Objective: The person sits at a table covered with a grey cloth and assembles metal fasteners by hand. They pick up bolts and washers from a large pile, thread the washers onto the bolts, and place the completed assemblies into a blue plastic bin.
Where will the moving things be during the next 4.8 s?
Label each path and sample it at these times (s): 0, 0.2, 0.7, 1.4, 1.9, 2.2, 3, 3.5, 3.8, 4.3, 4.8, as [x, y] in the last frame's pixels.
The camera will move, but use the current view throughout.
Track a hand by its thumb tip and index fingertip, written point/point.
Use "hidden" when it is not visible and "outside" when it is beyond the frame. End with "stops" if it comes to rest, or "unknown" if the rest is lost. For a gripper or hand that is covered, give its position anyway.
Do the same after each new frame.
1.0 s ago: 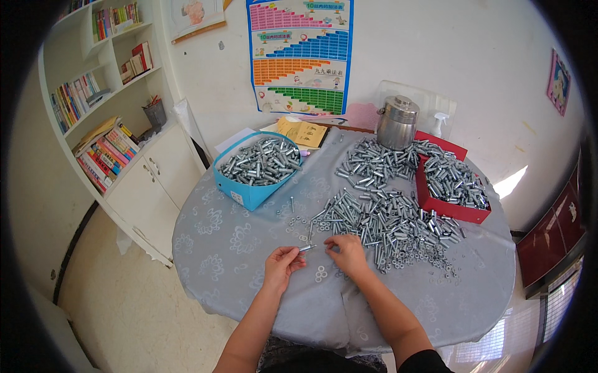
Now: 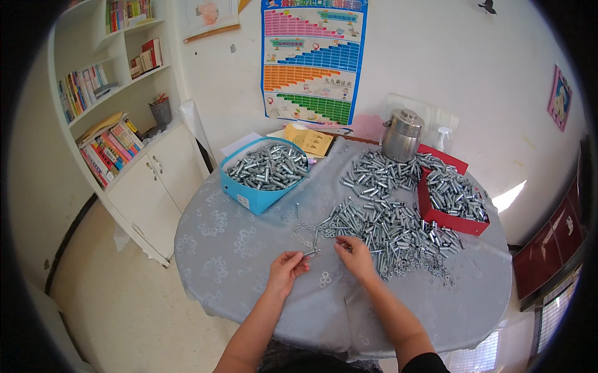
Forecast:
silver expansion bolt with sleeve: [309, 253] [308, 252] [308, 252] [310, 253] [311, 258] [310, 256] [308, 252] [308, 253] [304, 251] [284, 220] hidden
small silver nut: hidden hidden [330, 238] [319, 251] [321, 257] [318, 256] [315, 251] [316, 251] [311, 249] [289, 217] hidden
left hand: [299, 254]/[300, 254] [299, 253]/[301, 253] [299, 253]/[301, 252] [299, 254]/[300, 254] [303, 256]/[302, 257] [301, 255]/[301, 256] [297, 253]/[297, 254] [296, 253]/[297, 254] [295, 253]/[295, 253] [276, 222]/[275, 223] [291, 210]/[290, 208]
right hand: [337, 247]/[337, 240] [336, 239]/[338, 232] [332, 242]/[332, 238] [323, 254]/[322, 247] [322, 255]/[323, 254] [322, 254]/[323, 253] [330, 247]/[322, 255] [327, 249]/[319, 253] [325, 252]/[323, 257] [350, 247]/[353, 241] [348, 247]/[352, 240]

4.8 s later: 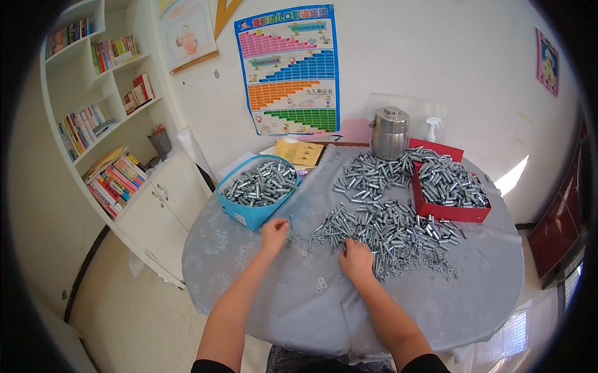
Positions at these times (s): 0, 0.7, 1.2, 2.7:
silver metal sleeve: hidden [323, 217] [313, 247] [294, 258]
silver threaded bolt: hidden [350, 241] [337, 235] [297, 258]
left hand: [286, 222]/[286, 220] [325, 221]/[321, 216] [312, 249]/[312, 242] [288, 258]/[287, 254]
right hand: [345, 252]/[347, 244] [348, 244]/[351, 239] [340, 238]/[341, 231] [316, 271]/[317, 267]

